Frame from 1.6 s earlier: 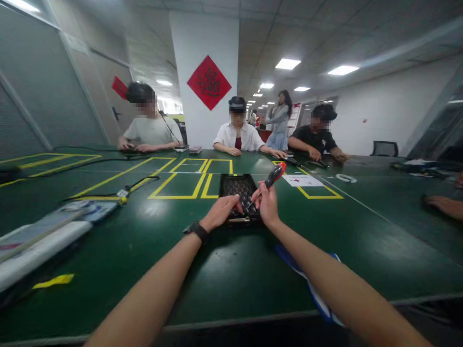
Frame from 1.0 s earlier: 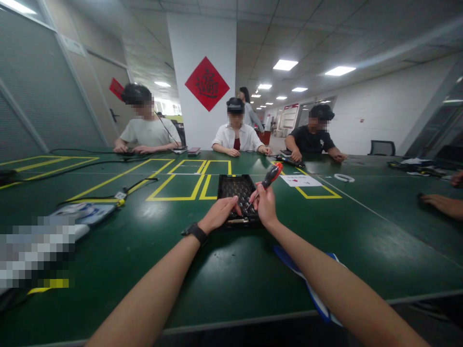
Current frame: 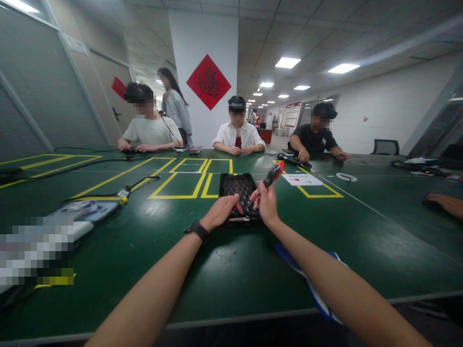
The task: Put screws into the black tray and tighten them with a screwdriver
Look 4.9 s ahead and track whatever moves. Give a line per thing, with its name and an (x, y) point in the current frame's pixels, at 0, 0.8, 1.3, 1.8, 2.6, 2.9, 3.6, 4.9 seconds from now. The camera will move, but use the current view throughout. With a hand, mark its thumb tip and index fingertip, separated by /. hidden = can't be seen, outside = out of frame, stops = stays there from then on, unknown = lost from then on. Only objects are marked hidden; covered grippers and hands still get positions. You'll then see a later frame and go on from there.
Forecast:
left hand: (238, 195)/(243, 212) (237, 194)/(244, 213) (237, 194)/(245, 208) (257, 211)/(252, 210) (255, 210)/(253, 207) stops

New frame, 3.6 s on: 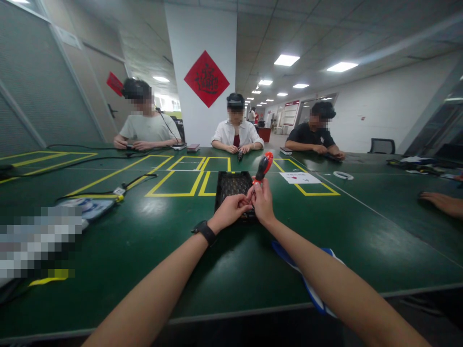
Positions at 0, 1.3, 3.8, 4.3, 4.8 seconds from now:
black plastic tray: (236, 193) (236, 193) (348, 208) stops
red and black screwdriver: (261, 173) (261, 173) (213, 191) stops
small metal bracket: (237, 216) (237, 216) (237, 216) (363, 226) (361, 228)
left hand: (252, 207)/(249, 207) (251, 206)/(250, 206) (211, 201)/(207, 207) stops
right hand: (258, 184)/(254, 180) (258, 184)/(254, 180) (363, 220)/(375, 223) (360, 225)/(373, 234) (368, 230)/(372, 234)

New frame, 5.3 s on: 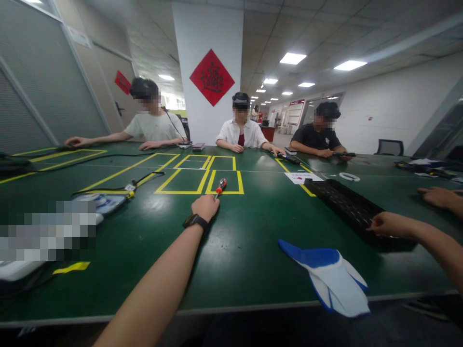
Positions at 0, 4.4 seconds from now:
small metal bracket: (371, 228) (389, 236)
right hand: (370, 229)/(375, 233) (378, 220)/(386, 227)

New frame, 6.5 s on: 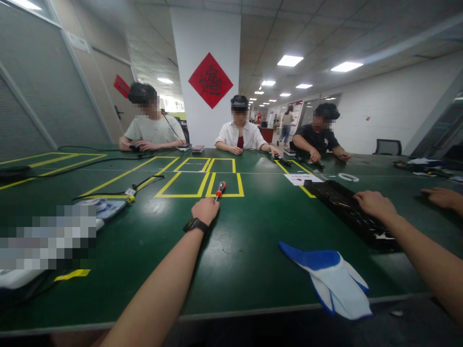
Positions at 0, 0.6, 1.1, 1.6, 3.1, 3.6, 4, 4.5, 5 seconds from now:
black plastic tray: (350, 211) (329, 197) (239, 203) (244, 205) stops
red and black screwdriver: (219, 193) (215, 191) (214, 179) (231, 174) (266, 198) stops
small metal bracket: (383, 236) (383, 236) (383, 236) (383, 236) (383, 236) (383, 236) (236, 199) (234, 215) (234, 221)
left hand: (218, 202)/(215, 207) (216, 197)/(212, 203) (213, 189)/(215, 197) (226, 188)/(225, 196) (222, 198)/(227, 193) (222, 197)/(225, 190) stops
right hand: (355, 200)/(358, 199) (339, 190)/(344, 198) (256, 194)/(257, 196) (237, 181)/(241, 182) (338, 265)/(331, 257) (295, 225)/(295, 221) (238, 200)/(238, 197) (238, 218)/(235, 213) (240, 223)/(240, 221)

